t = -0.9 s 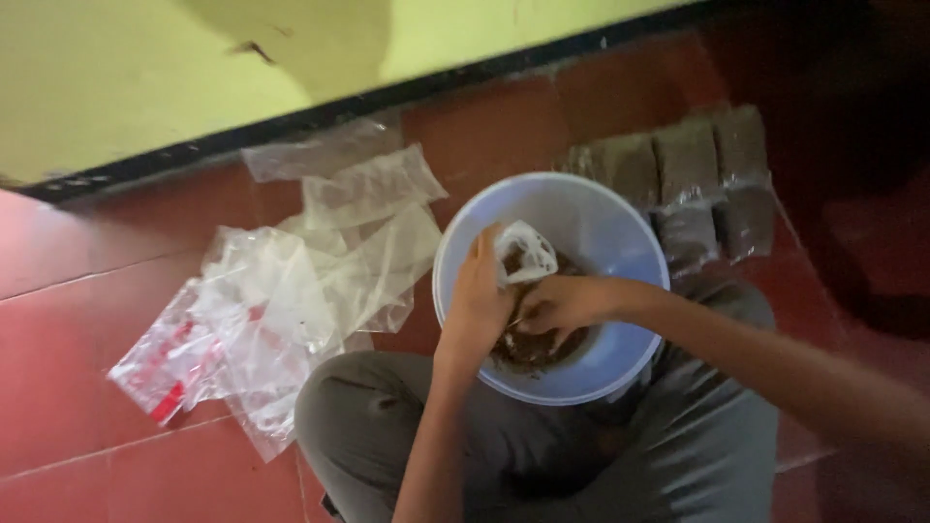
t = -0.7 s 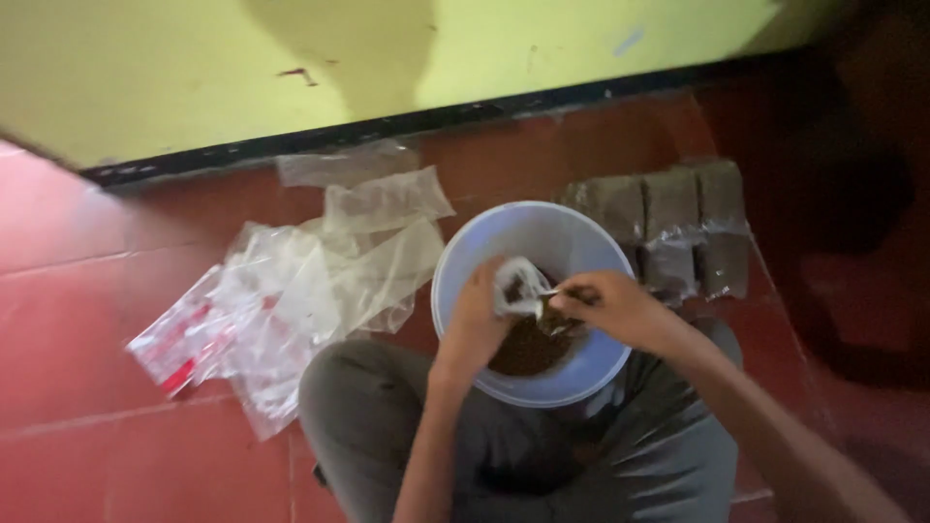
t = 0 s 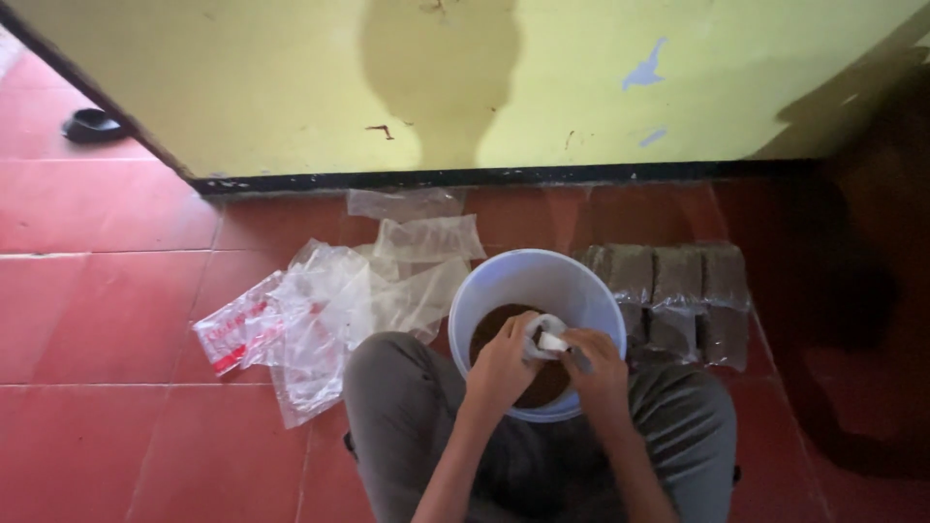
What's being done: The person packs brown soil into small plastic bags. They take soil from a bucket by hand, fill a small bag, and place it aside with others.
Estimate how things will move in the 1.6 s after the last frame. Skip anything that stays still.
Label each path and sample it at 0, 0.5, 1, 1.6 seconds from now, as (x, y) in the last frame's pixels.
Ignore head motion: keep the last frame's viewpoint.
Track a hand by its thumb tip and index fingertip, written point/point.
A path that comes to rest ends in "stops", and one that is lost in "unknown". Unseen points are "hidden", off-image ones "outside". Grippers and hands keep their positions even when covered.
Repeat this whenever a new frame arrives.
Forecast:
left hand: (544, 353)/(535, 316) (546, 348)/(537, 323) (559, 345)/(553, 321) (546, 342)/(540, 324)

